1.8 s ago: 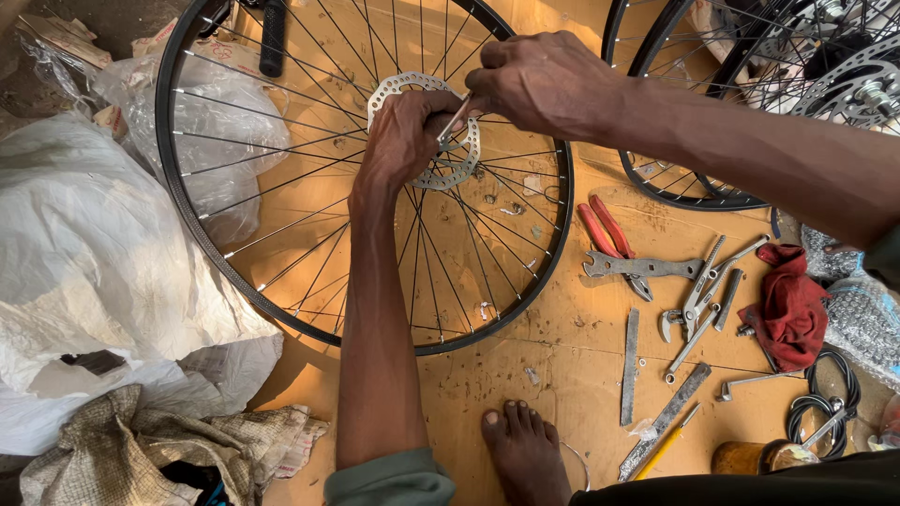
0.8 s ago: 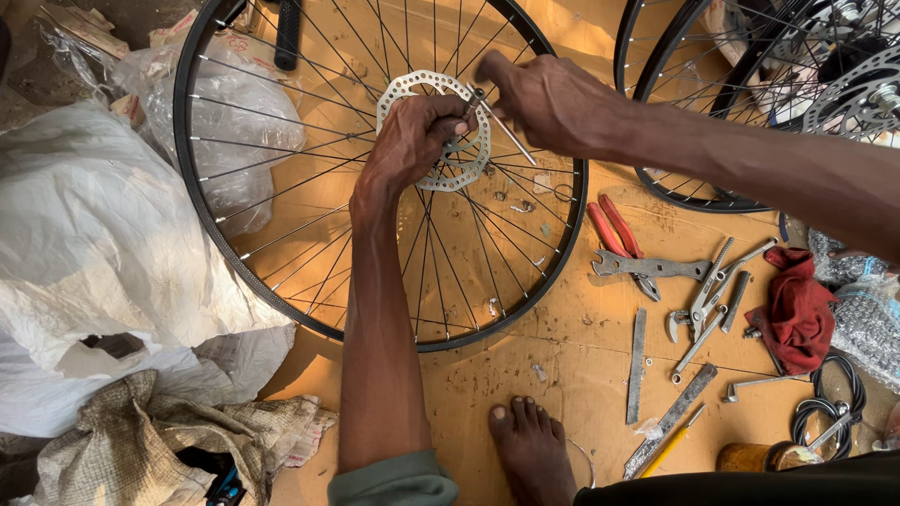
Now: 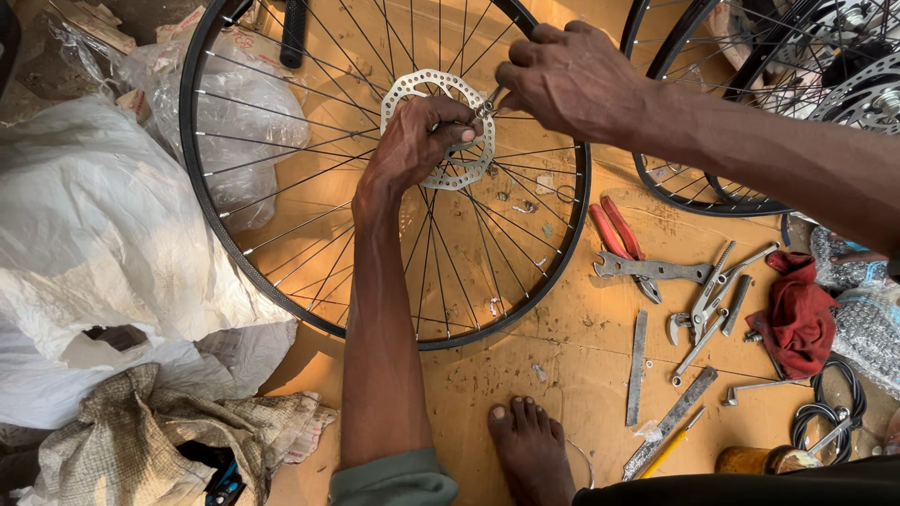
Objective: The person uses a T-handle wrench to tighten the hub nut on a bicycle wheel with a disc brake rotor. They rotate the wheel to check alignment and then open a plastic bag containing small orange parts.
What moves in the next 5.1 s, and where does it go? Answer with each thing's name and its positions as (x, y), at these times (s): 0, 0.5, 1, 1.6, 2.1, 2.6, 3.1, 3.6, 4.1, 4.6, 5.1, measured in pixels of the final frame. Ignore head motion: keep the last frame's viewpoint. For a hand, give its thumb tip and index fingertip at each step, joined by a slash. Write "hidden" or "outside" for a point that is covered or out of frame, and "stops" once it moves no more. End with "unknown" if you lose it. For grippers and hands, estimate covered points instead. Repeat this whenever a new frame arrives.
metal T-handle wrench: (487, 107) (486, 117) (485, 103) (490, 113) (485, 111) (479, 111) (493, 115) (473, 129) (473, 66) (464, 72) (472, 74)
left hand: (474, 136)/(475, 124) (478, 131)/(476, 125) (477, 133)/(476, 123) (470, 136)/(469, 135) (476, 142)/(476, 128) (473, 133)/(474, 120) (471, 131)/(475, 126) (477, 126)/(461, 75) (459, 155)/(437, 102) (461, 156)/(440, 105) (436, 135)/(440, 107)
right hand: (493, 103)/(514, 77) (508, 126)/(498, 88) (515, 75)/(514, 48) (483, 112)/(504, 127) (476, 87)/(492, 125) (481, 110)/(532, 115) (513, 115)/(485, 94) (493, 121)/(494, 105) (479, 62)/(492, 52) (470, 68)/(474, 50) (480, 69)/(486, 74)

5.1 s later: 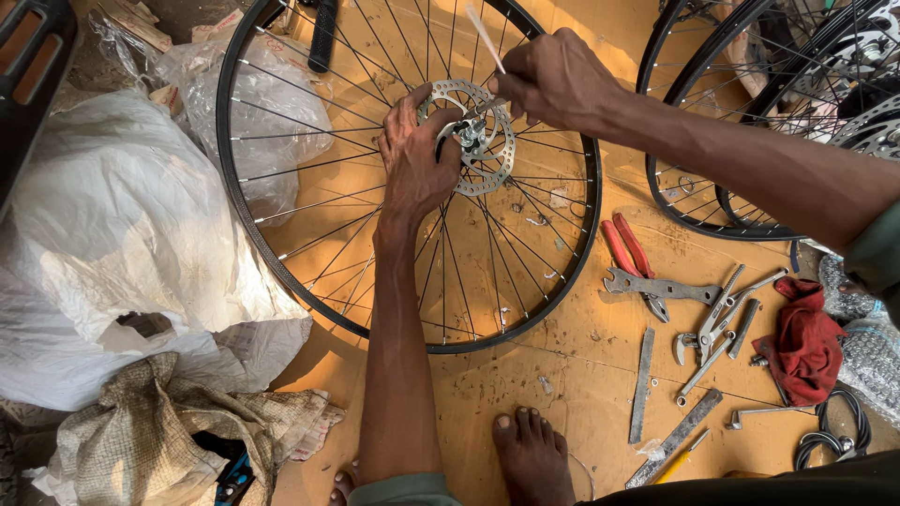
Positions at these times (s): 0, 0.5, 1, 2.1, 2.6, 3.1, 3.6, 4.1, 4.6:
metal T-handle wrench: (494, 87) (492, 72) (481, 79) (493, 87) (490, 88) (490, 97) (497, 99) (477, 117) (478, 84)
left hand: (455, 144)/(460, 118) (484, 106)/(483, 92) (462, 103)/(465, 91) (472, 105)/(473, 92) (464, 115)/(464, 101) (462, 117)/(463, 100) (463, 123)/(464, 108) (463, 124)/(462, 103) (464, 124)/(466, 101)
right hand: (502, 83)/(507, 88) (494, 83)/outside (504, 89)/(523, 81) (522, 87)/(478, 62) (515, 67)/(495, 21) (468, 75)/(493, 93) (486, 69)/(507, 110) (476, 74)/(496, 122) (489, 92)/(524, 106)

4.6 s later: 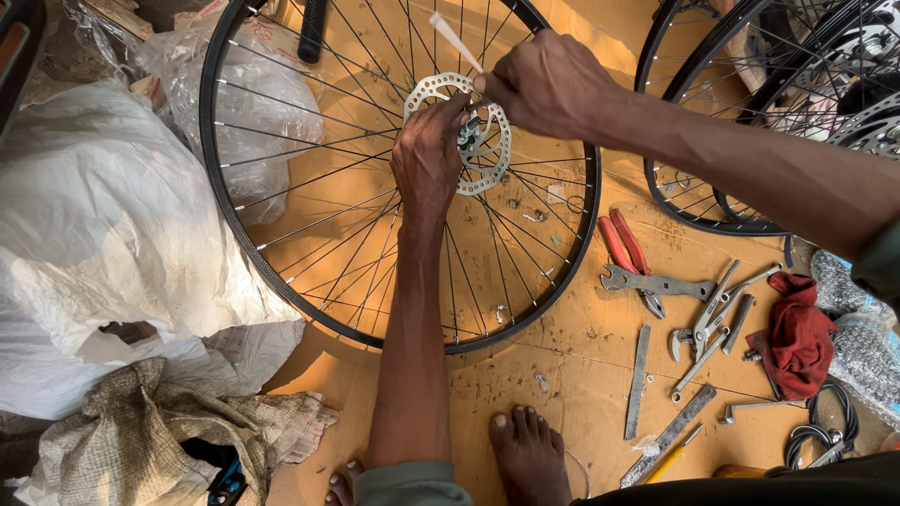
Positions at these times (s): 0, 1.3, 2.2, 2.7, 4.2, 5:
metal T-handle wrench: (474, 76) (472, 118) (471, 99) (473, 96) (479, 126) (490, 121)
left hand: (460, 117)/(461, 93) (459, 125)/(457, 93) (452, 119)/(447, 95) (438, 121)/(431, 86) (472, 146)/(445, 96) (476, 137)/(449, 135)
right hand: (485, 84)/(521, 99) (492, 109)/(507, 86) (486, 111)/(500, 75) (478, 103)/(492, 85) (487, 130)/(488, 113) (512, 113)/(477, 89)

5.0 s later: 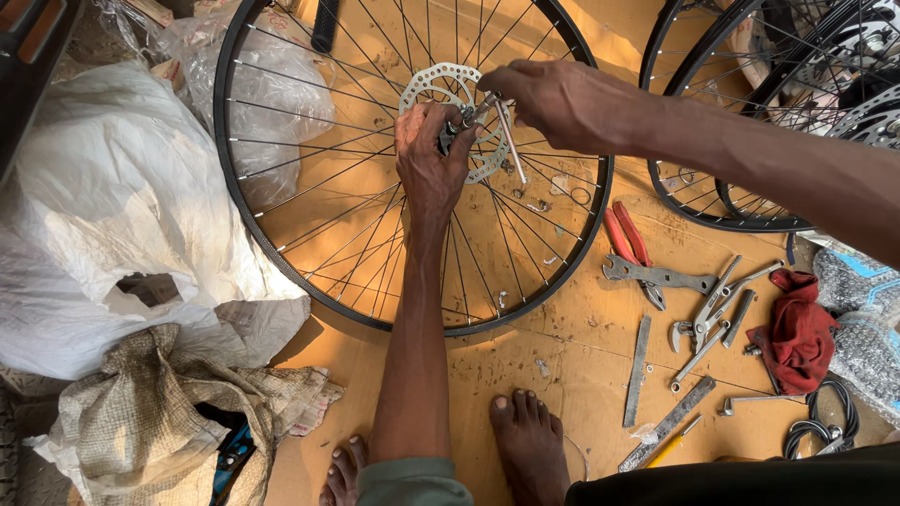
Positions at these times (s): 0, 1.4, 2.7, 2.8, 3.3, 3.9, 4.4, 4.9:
metal T-handle wrench: (496, 110) (490, 112) (476, 111) (479, 102) (476, 125) (481, 115) (472, 120) (474, 112)
left hand: (483, 127)/(456, 125) (469, 137)/(448, 134) (478, 139)/(452, 136) (472, 134)/(454, 133) stops
right hand: (518, 102)/(484, 78) (494, 133)/(499, 119) (468, 92)/(489, 116) (478, 86)/(495, 123) (459, 92)/(491, 136) (470, 96)/(494, 137) (470, 121)/(526, 124) (507, 128)/(470, 98)

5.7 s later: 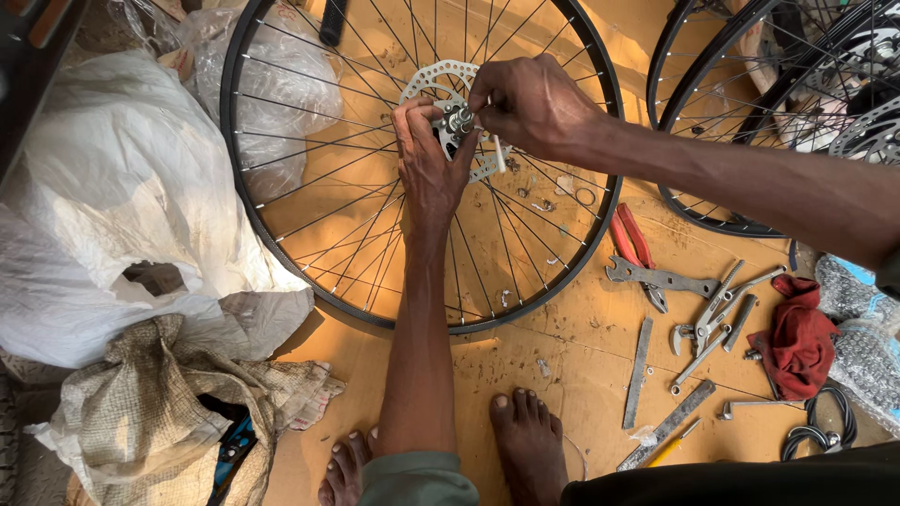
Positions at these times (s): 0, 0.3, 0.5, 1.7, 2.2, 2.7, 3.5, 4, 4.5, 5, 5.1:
metal T-handle wrench: (494, 126) (458, 91) (510, 75) (492, 98) (499, 97) (500, 86) (500, 104) (493, 95) stops
left hand: (477, 133)/(438, 121) (477, 132)/(448, 105) (479, 141)/(459, 110) (480, 139)/(457, 110) (478, 138)/(456, 109) (491, 102)/(488, 97) (501, 124)/(489, 106) (492, 109)/(487, 102) stops
right hand: (482, 109)/(474, 103) (481, 86)/(468, 59) (517, 67)/(506, 15) (530, 93)/(495, 88) (488, 92)/(490, 52) (541, 101)/(496, 74) (487, 79)/(525, 110) (494, 95)/(532, 93) (502, 108)/(528, 77) (505, 281)/(519, 259) (495, 421)/(503, 391)

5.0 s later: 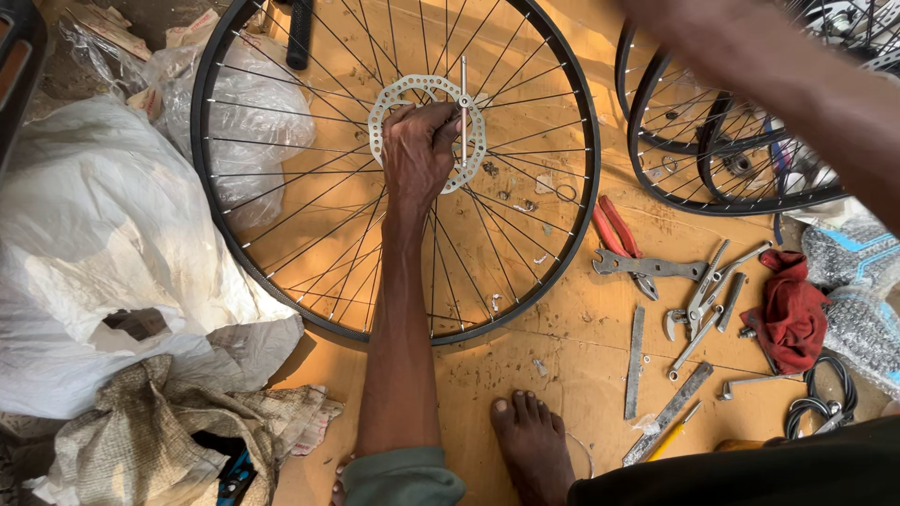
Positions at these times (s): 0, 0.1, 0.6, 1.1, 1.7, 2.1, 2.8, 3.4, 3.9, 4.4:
metal T-handle wrench: (463, 105) (462, 104) (441, 110) (455, 97) (479, 96) (471, 98) (486, 117) (455, 126) (475, 118) (474, 112)
left hand: (463, 117)/(461, 113) (458, 119)/(459, 114) (455, 122)/(437, 128) (455, 123)/(455, 114) (467, 125)/(475, 119) (463, 127)/(467, 123) (475, 157)/(461, 116) (466, 135)/(461, 122) (472, 131)/(462, 133) (466, 129)/(459, 124)
right hand: (495, 285)/(506, 261) (500, 424)/(505, 393) (514, 286)/(513, 266) (510, 299)/(512, 289) (517, 294)/(522, 292) (547, 182)/(530, 150) (468, 111)/(495, 126) (468, 126)/(504, 109) (488, 130)/(451, 82) (468, 120)/(506, 138)

